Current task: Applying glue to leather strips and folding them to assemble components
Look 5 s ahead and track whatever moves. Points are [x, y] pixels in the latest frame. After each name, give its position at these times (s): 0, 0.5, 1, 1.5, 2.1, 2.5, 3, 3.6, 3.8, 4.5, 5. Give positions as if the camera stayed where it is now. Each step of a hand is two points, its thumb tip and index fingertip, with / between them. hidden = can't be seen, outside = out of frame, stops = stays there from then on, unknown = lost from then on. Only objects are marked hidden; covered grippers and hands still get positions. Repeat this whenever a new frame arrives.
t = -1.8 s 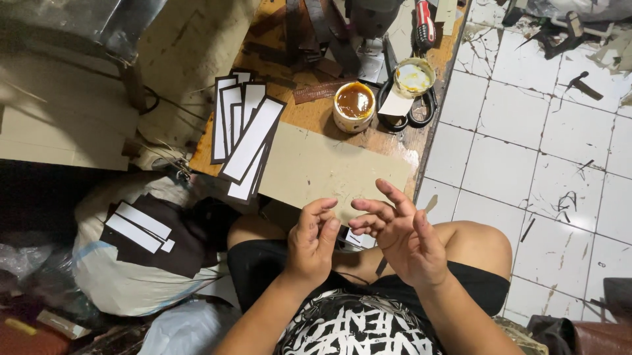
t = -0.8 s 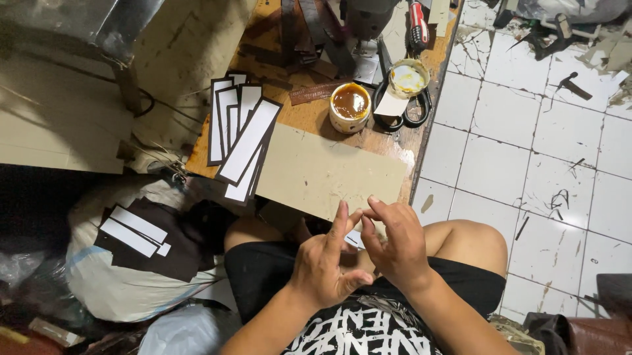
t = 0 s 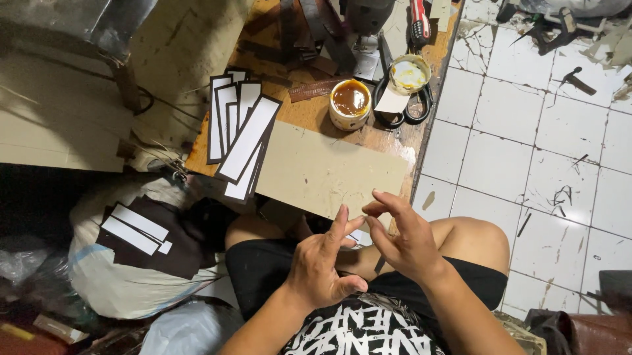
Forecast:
dark leather strip with white backing: [248, 139] [248, 139] [248, 135] [247, 134] [342, 190] [362, 205] [341, 204] [354, 182] [355, 185] [354, 173] [359, 172]
left hand: [364, 290]/[342, 210] [356, 281]/[347, 210] [248, 159]/[224, 137] [239, 151]/[233, 143] [327, 203]/[331, 191] [347, 216]/[353, 209] [268, 176]/[286, 162] [343, 198]/[346, 196] [351, 202]/[350, 199] [350, 195]/[356, 192] [350, 193]/[355, 179]
right hand: [372, 220]/[377, 194] [363, 231]/[357, 211] [372, 226]/[370, 205] [367, 235]/[369, 210] [386, 219]/[401, 178] [382, 223]/[390, 183] [374, 215]/[376, 185] [369, 187]/[368, 168] [368, 170]/[378, 131] [334, 127]/[347, 103] [348, 134]/[366, 125]

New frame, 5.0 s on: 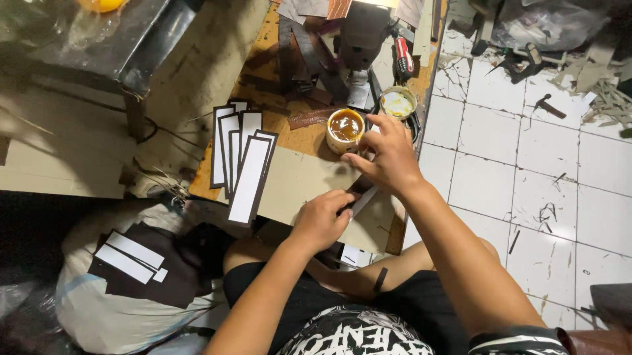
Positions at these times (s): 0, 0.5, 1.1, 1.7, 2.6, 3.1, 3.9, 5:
dark leather strip with white backing: [359, 192] [361, 191] [361, 191] [362, 191] [359, 196] [357, 201] [358, 202] [362, 249]
left hand: [351, 213]/[355, 199] [349, 210]/[358, 192] [350, 209]/[360, 192] [349, 212]/[360, 194] [361, 259]/[353, 217] [350, 263]/[348, 229] [334, 235]/[337, 224] [363, 254]/[366, 248]
right hand: [347, 157]/[363, 149] [389, 209]/[390, 184] [363, 221]/[371, 193] [344, 249]/[344, 224] [372, 217]/[374, 180] [352, 214]/[378, 165] [387, 214]/[393, 168] [372, 248]/[367, 206]

